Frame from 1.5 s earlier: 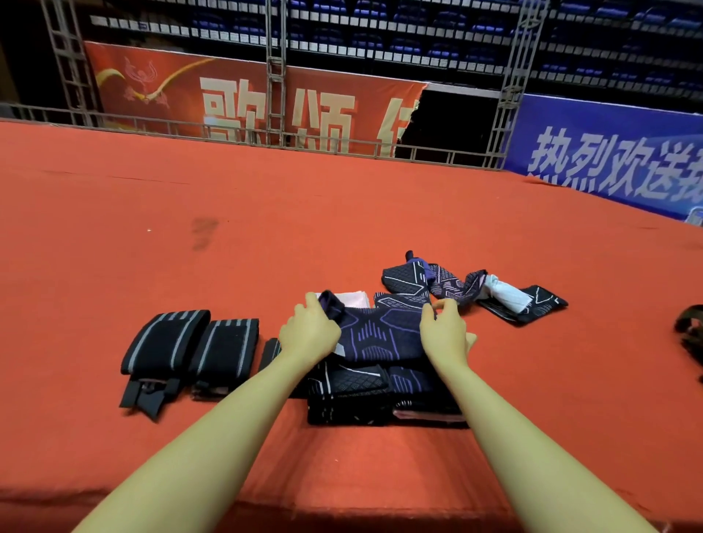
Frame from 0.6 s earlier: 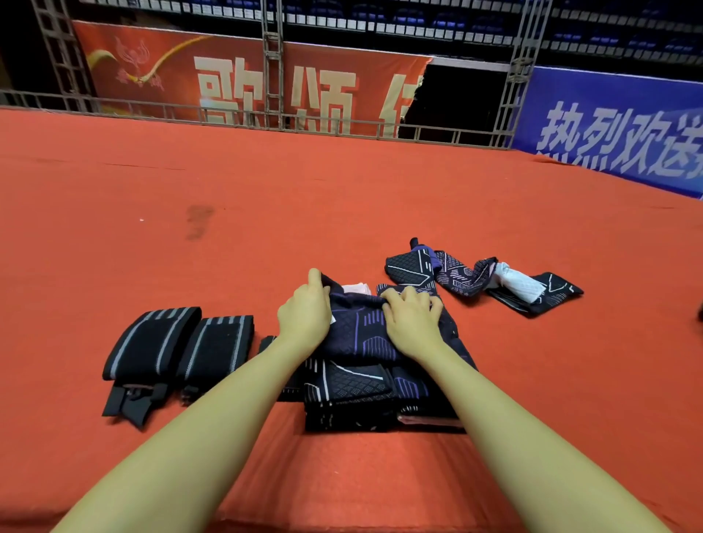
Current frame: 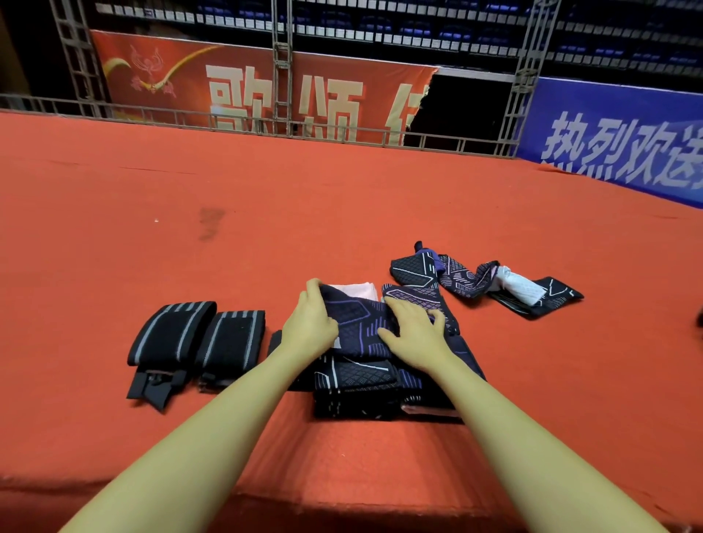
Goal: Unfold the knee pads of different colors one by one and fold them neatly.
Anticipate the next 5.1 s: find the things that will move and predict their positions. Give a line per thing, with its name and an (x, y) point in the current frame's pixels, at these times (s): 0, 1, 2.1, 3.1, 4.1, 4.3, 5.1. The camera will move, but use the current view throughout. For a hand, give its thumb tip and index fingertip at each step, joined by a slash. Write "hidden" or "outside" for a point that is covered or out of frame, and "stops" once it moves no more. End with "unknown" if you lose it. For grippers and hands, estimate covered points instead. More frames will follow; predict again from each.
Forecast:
navy knee pad with purple lines: (358, 324) (392, 333) (421, 324) (351, 295) (361, 285) stops
black knee pad with white lines: (413, 269) (413, 269) (413, 269) (413, 269) (407, 266) (416, 270) (420, 229)
left hand: (326, 318)/(322, 284) (378, 299)/(384, 267) (403, 331)/(402, 307) (342, 300)/(342, 279) (389, 257)/(392, 256) (405, 264)/(409, 253) (403, 216)/(401, 214)
right hand: (382, 324)/(385, 296) (408, 308)/(404, 324) (437, 323)/(445, 328) (367, 292)/(360, 265) (418, 263)/(415, 261) (417, 272)/(437, 262) (440, 226)/(433, 215)

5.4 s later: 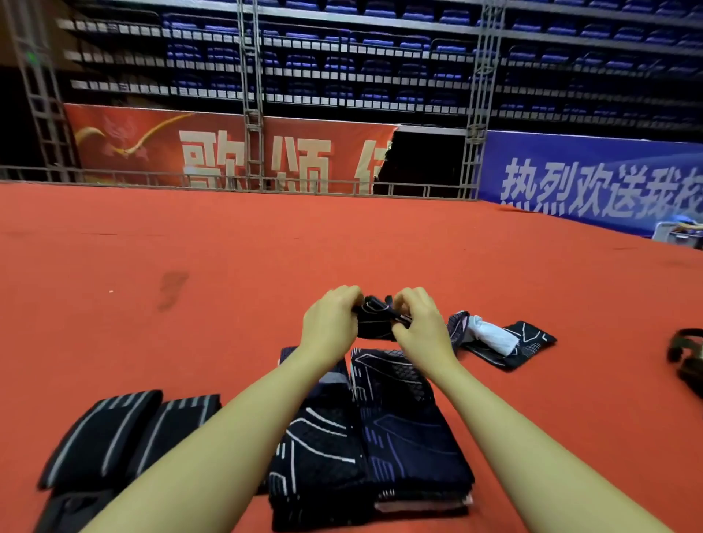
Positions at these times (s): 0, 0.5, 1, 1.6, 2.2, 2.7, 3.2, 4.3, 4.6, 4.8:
black knee pad with white lines: (376, 318) (336, 403) (332, 412) (335, 414) (334, 404) (335, 380) (336, 380) (384, 349) (391, 367) (387, 373)
left hand: (345, 308)/(356, 300) (308, 367)/(294, 397) (316, 367)/(306, 390) (315, 387)/(311, 385) (308, 368)/(308, 368) (301, 358)/(302, 348) (318, 346)/(306, 353) (372, 315)/(364, 272) (372, 364)/(365, 346) (373, 375)/(372, 350)
right hand: (398, 328)/(392, 314) (357, 381)/(365, 360) (344, 396)/(345, 387) (347, 387)/(351, 396) (361, 368)/(362, 376) (382, 371)/(369, 354) (364, 354)/(355, 352) (401, 338)/(403, 345) (421, 364)/(423, 364) (407, 362)/(406, 338)

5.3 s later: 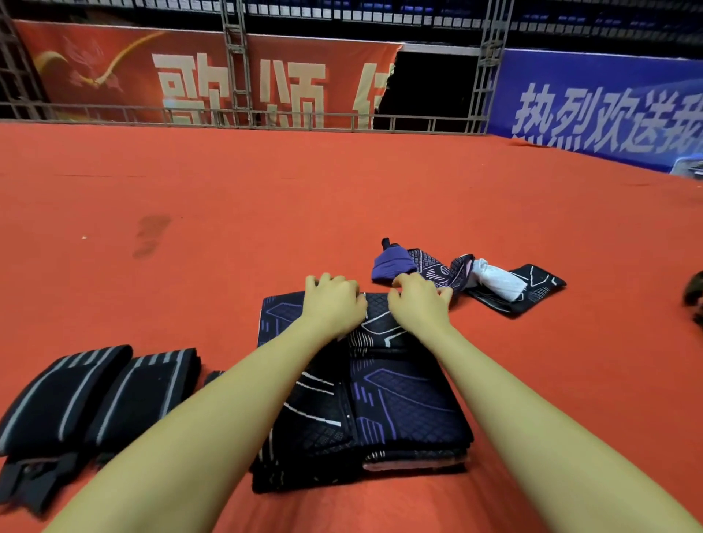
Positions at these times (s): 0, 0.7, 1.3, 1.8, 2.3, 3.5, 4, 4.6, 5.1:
navy knee pad with purple lining: (392, 263) (392, 259) (391, 237) (366, 254) (336, 277) (321, 324) (307, 357) (308, 333) (333, 293)
left hand: (359, 291)/(350, 295) (385, 275)/(380, 256) (384, 255)/(383, 234) (353, 248)/(348, 241) (305, 260)/(300, 252) (281, 346)/(291, 330) (275, 365)/(286, 347) (271, 302)/(269, 296) (280, 281)/(297, 266)
right hand: (397, 288)/(396, 287) (407, 265)/(395, 238) (402, 241)/(396, 234) (375, 255)/(380, 246) (349, 276)/(371, 266) (359, 339)/(361, 333) (331, 383)/(330, 344) (326, 324)/(337, 302) (387, 274)/(374, 261)

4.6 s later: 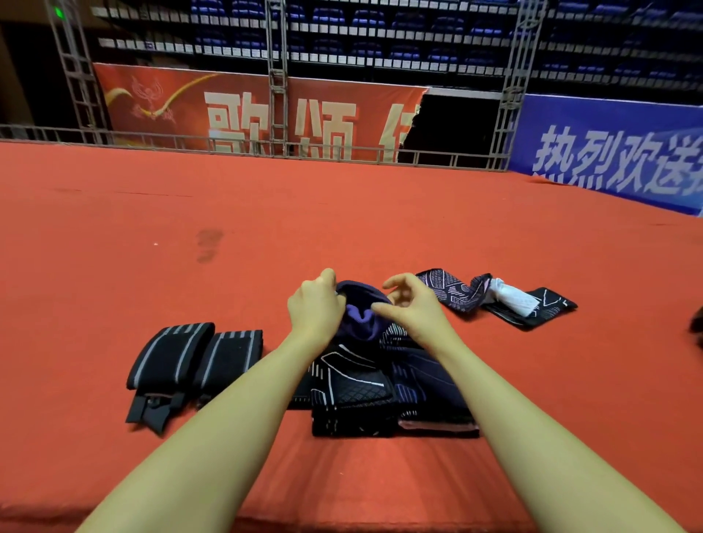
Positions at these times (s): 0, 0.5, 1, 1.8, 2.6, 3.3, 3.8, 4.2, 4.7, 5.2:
navy knee pad with purple lining: (361, 313) (382, 284) (392, 273) (384, 284) (376, 346) (369, 346) (353, 331) (363, 334) (360, 345) (408, 336)
left hand: (332, 291)/(330, 287) (343, 273)/(358, 262) (386, 313)/(379, 270) (355, 242)/(335, 248) (341, 309)/(342, 300) (349, 321)/(341, 308) (311, 298)/(317, 277) (345, 309)/(349, 305) (336, 343)/(341, 322) (393, 332)/(385, 307)
right hand: (374, 310)/(383, 292) (422, 274)/(413, 263) (407, 243)/(408, 238) (418, 249)/(404, 246) (367, 319)/(365, 306) (377, 316)/(373, 297) (372, 323)/(370, 301) (388, 301)/(374, 322) (360, 327)/(375, 327) (439, 328)/(441, 326)

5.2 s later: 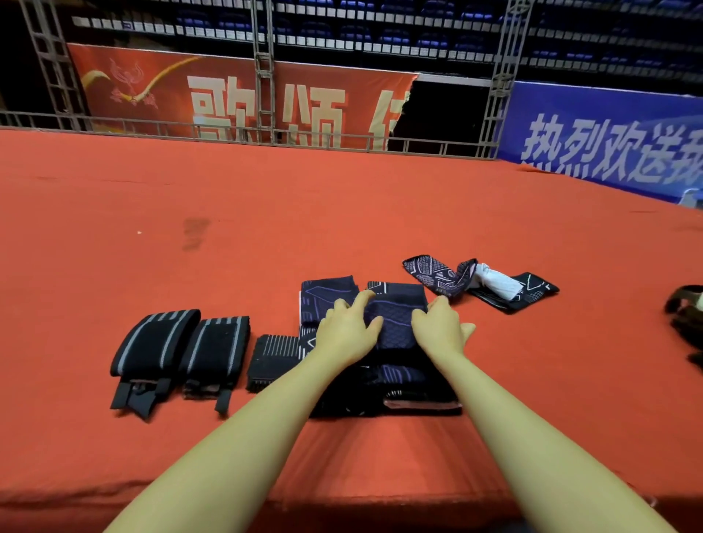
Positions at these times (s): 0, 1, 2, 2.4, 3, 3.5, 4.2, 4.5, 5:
navy knee pad with purple lining: (395, 321) (350, 334) (353, 352) (343, 365) stops
black knee pad with pink pattern: (442, 276) (442, 276) (442, 276) (442, 276) (442, 269) (444, 256) (396, 265) (356, 292) (357, 297)
left hand: (378, 315)/(371, 292) (327, 313)/(319, 298) (328, 314)/(330, 310) (388, 268)/(391, 269) (440, 287)/(435, 280) (435, 245)/(439, 247) (373, 240)/(384, 233) (320, 271)/(329, 268) (339, 264)/(334, 261)
right hand: (424, 311)/(425, 309) (368, 307)/(380, 318) (362, 314)/(354, 315) (421, 278)/(410, 274) (455, 291)/(446, 285) (454, 244)/(445, 241) (413, 245)/(414, 257) (372, 281)/(363, 294) (354, 299)/(360, 295)

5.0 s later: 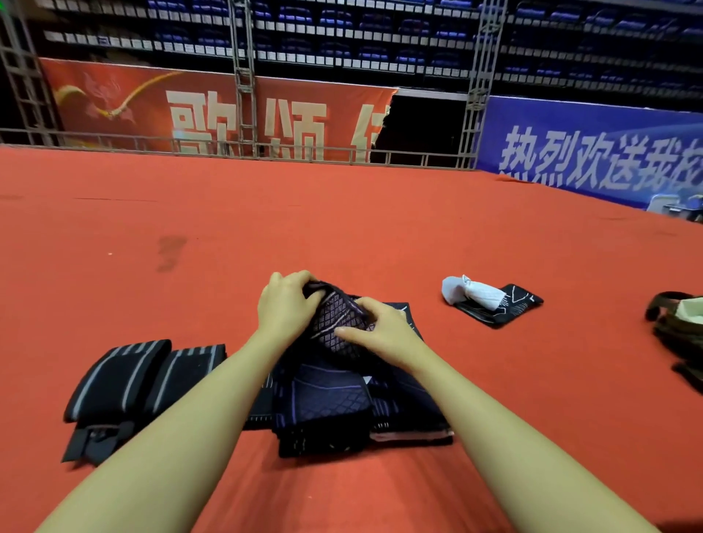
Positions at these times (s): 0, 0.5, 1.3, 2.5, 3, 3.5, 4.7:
black knee pad with pink pattern: (339, 322) (351, 322) (351, 310) (401, 379) (407, 382) (398, 389) (390, 389)
left hand: (320, 287)/(315, 284) (322, 291)/(314, 290) (329, 287)/(311, 286) (391, 366)/(377, 339) (403, 370)/(392, 349) (393, 377)/(387, 361) (451, 294)/(456, 276)
right hand: (335, 326)/(342, 320) (372, 301)/(378, 302) (366, 282)/(371, 289) (427, 360)/(434, 363) (431, 354)/(434, 341) (403, 366)/(426, 343) (454, 299)/(460, 286)

